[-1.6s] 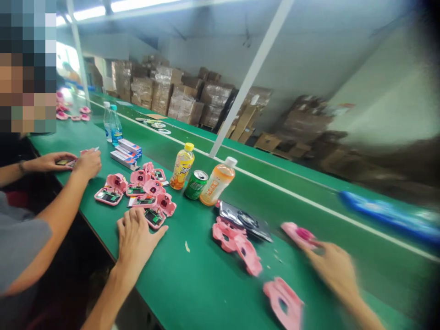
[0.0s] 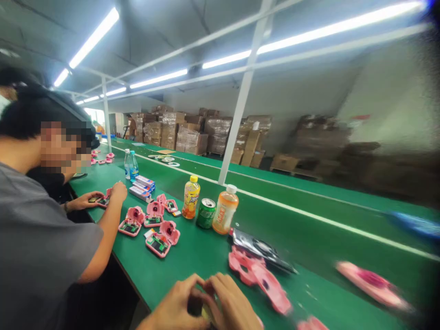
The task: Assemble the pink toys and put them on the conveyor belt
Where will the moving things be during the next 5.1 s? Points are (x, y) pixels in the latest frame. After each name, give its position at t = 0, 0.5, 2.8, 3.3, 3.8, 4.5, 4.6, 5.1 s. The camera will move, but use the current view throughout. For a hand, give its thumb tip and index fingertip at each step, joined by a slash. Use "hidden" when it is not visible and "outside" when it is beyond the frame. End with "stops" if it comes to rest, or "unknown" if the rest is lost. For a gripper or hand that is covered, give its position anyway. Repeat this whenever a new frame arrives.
pink toy camera: (210, 313) (207, 317) outside outside outside outside outside outside
left hand: (208, 328)/(212, 298) (218, 322)/(210, 301) unknown
right hand: (211, 290)/(205, 295) (219, 295)/(209, 301) outside outside outside outside outside outside

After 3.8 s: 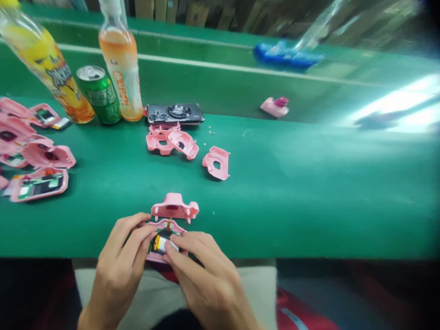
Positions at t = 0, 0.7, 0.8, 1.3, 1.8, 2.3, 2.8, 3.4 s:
pink toy camera: (169, 229) (167, 223) (167, 227) (167, 224) (166, 230) (103, 266) (108, 221) (104, 192)
left hand: (147, 233)/(157, 229) (144, 253)/(159, 235) (144, 255)/(158, 239) (149, 254)/(157, 243) (148, 256)/(154, 247) (62, 293)/(93, 262) (77, 229)/(70, 207) (67, 207)/(86, 182)
right hand: (180, 251)/(163, 254) (181, 249)/(163, 230) (177, 251)/(160, 232) (183, 257)/(180, 242) (114, 181)/(137, 176) (87, 271)/(73, 254) (94, 197)/(86, 207) (106, 208)/(123, 188)

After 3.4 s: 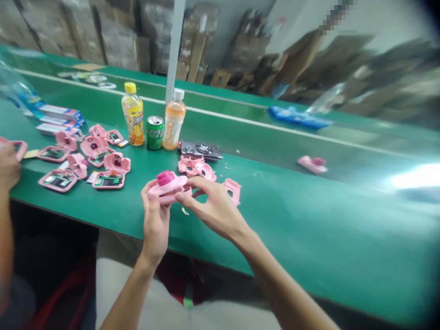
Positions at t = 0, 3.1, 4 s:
pink toy camera: (169, 188) (219, 214) (151, 234)
left hand: (152, 191)/(158, 181) (210, 217)/(199, 199) (122, 230)/(135, 207)
right hand: (175, 195)/(176, 189) (211, 223)/(204, 203) (147, 216)/(145, 224)

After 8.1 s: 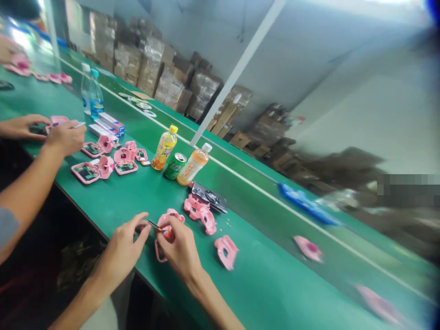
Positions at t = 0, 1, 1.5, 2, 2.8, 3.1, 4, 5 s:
pink toy camera: (166, 235) (166, 235) (168, 240) (170, 245) (165, 235) (163, 238) (160, 246) (155, 234)
left hand: (150, 226)/(152, 217) (161, 227)/(163, 218) unknown

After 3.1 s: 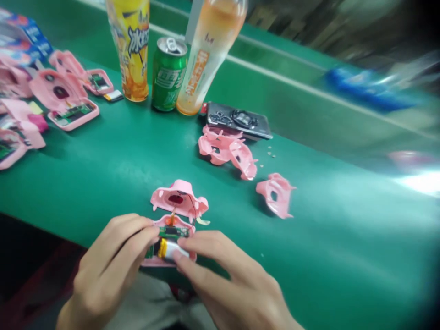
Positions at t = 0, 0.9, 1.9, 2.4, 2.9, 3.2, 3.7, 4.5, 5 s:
pink toy camera: (172, 229) (172, 230) (119, 319) hidden (134, 209) (136, 191) (176, 198) (262, 295) (421, 273)
pink toy camera: (15, 138) (15, 138) (15, 138) (15, 138) (15, 138) (15, 138) (15, 138) (21, 141) (25, 143)
left hand: (145, 238)/(159, 234) (145, 259)/(162, 243) unknown
right hand: (189, 261)/(169, 261) (194, 252)/(173, 235) unknown

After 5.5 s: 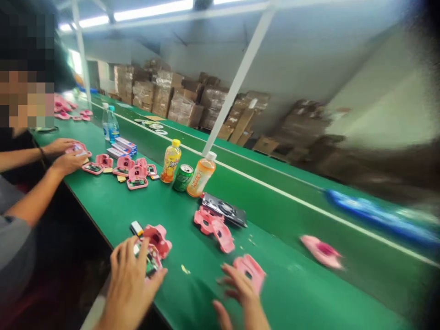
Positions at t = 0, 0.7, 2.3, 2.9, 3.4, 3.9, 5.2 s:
pink toy camera: (151, 252) (189, 295) (188, 277) (191, 275) (184, 279) (199, 286) (205, 287)
left hand: (156, 260)/(149, 236) (188, 257)/(185, 252) (168, 229)/(174, 228) (180, 241)/(176, 228) (192, 277)/(193, 241) (189, 291)/(186, 244) (185, 280)/(194, 280)

